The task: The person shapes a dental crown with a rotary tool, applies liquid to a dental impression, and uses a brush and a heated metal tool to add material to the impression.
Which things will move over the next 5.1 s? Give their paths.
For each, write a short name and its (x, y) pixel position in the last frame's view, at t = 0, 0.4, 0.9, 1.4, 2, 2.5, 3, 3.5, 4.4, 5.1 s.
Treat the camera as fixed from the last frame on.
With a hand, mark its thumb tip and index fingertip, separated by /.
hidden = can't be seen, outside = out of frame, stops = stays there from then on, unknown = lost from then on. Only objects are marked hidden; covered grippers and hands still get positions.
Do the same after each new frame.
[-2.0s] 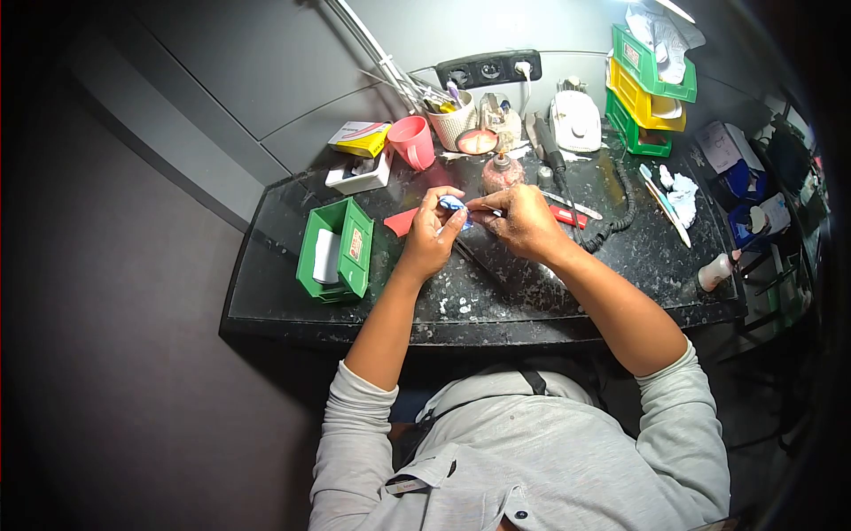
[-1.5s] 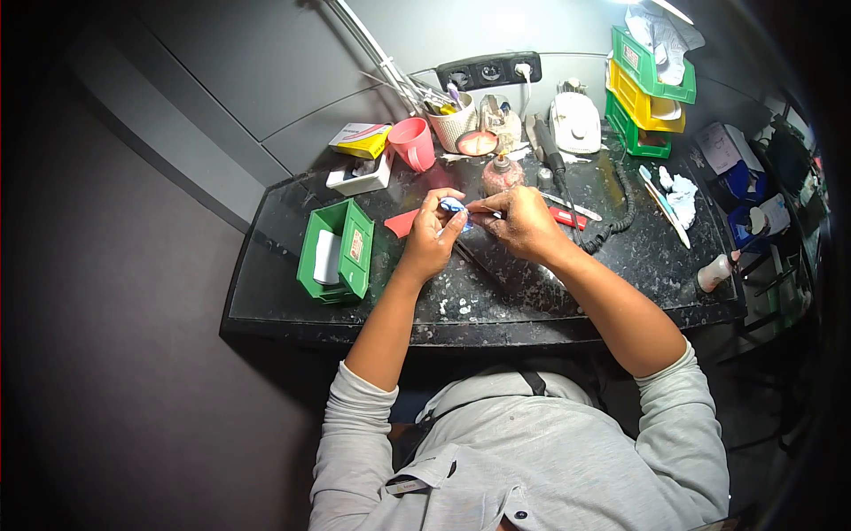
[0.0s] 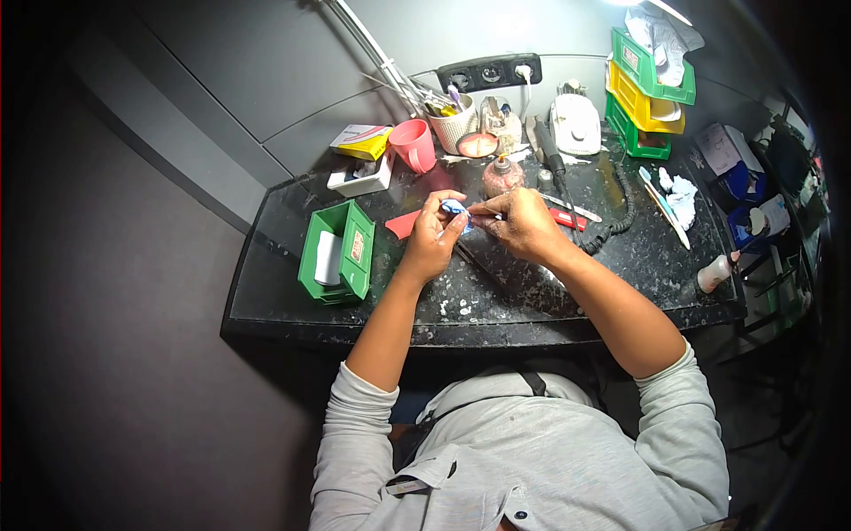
metal wax spatula: (572, 207) (572, 207) (572, 207) (572, 207) (572, 207) (572, 207) (572, 207) (572, 207) (547, 146) (523, 137)
left hand: (465, 213)/(462, 194) (465, 215)/(458, 195) (472, 217)/(464, 199) (470, 215)/(460, 197) (468, 214)/(461, 196) (464, 211)/(462, 198) (464, 211)/(462, 197) (464, 211)/(463, 197) (455, 206)/(454, 193) (448, 201)/(447, 191)
right hand: (480, 219)/(476, 206) (483, 213)/(480, 199) (482, 208)/(481, 192) (481, 221)/(484, 201) (481, 220)/(483, 199) (481, 220)/(481, 202) (481, 220)/(481, 200) (480, 221)/(481, 198) (562, 120)/(554, 132) (531, 124)/(529, 122)

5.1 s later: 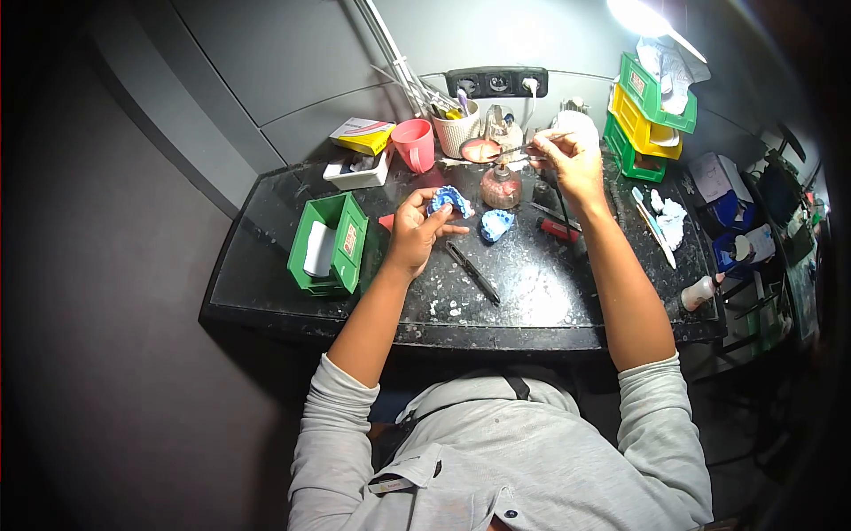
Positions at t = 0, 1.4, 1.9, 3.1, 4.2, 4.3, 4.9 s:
blue horseshoe-shaped dental cast: (449, 202) (429, 254) (434, 256) (442, 257) (434, 218) (438, 214) (440, 205)
left hand: (448, 202)/(447, 192) (412, 188)/(448, 252) (422, 192)/(454, 261) (442, 211)/(461, 249) (427, 212)/(447, 199) (429, 214)/(446, 195) (440, 219)/(445, 191)
right hand: (537, 135)/(535, 133) (554, 143)/(551, 149) (551, 144)/(549, 153) (545, 146)/(544, 151) (554, 144)/(552, 144) (555, 142)/(553, 143) (557, 138)/(556, 143)

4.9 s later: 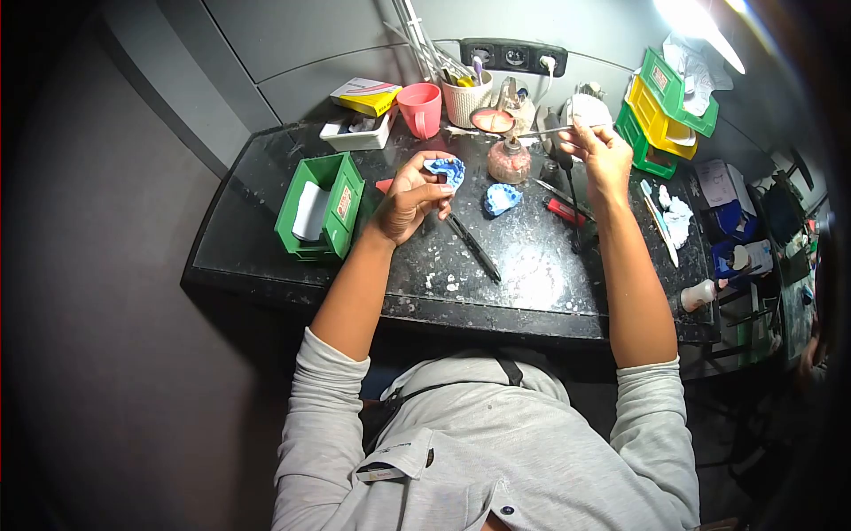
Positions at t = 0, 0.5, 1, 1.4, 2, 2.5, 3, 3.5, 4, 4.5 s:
metal wax spatula: (556, 130) (553, 131) (546, 117) (538, 120) (557, 133) (555, 134) (552, 134) (522, 151) (508, 156) hidden
left hand: (446, 187)/(453, 158) (471, 203)/(451, 166) (471, 195)/(446, 159) (468, 187)/(441, 153) (455, 169)/(434, 153) (446, 161)/(436, 143) (428, 153)/(444, 148) (429, 153)/(454, 162) stops
right hand: (576, 118)/(573, 123) (573, 119)/(569, 123) (567, 108)/(566, 113) (552, 107)/(550, 112) (579, 124)/(572, 124) (577, 126)/(570, 129) (575, 125)/(569, 131) (536, 137)/(531, 145) (518, 144)/(514, 153) unknown

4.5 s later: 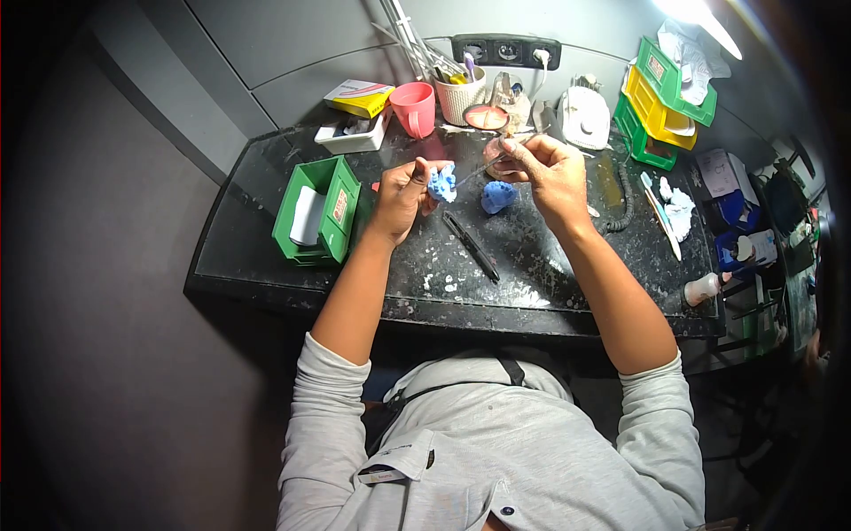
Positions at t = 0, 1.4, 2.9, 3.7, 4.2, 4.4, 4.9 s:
blue horseshoe-shaped dental cast: (441, 185) (444, 163) (446, 166) (446, 178) stops
metal wax spatula: hidden (533, 114) (551, 127) (497, 155) (498, 154) (519, 134) (534, 116)
left hand: (422, 154)/(451, 164) (422, 152)/(438, 144) (425, 154)/(439, 145) (427, 158)/(448, 158) stops

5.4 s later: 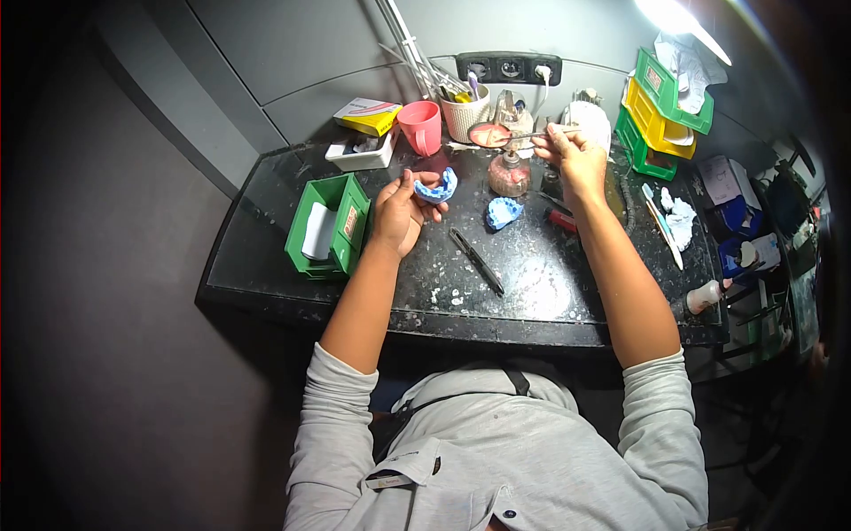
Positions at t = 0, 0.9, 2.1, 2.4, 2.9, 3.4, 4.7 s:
metal wax spatula: (536, 134) (551, 142) (543, 136) (543, 132) (540, 135) (543, 134) (559, 143)
left hand: (406, 164)/(436, 174) (416, 169)/(436, 169) (419, 172)/(436, 165) stops
right hand: (551, 124)/(546, 127) (572, 132)/(566, 137) (563, 127)/(556, 129) (563, 121)/(557, 127) (557, 126)/(549, 128) (560, 126)/(552, 129) (575, 132)/(568, 136)

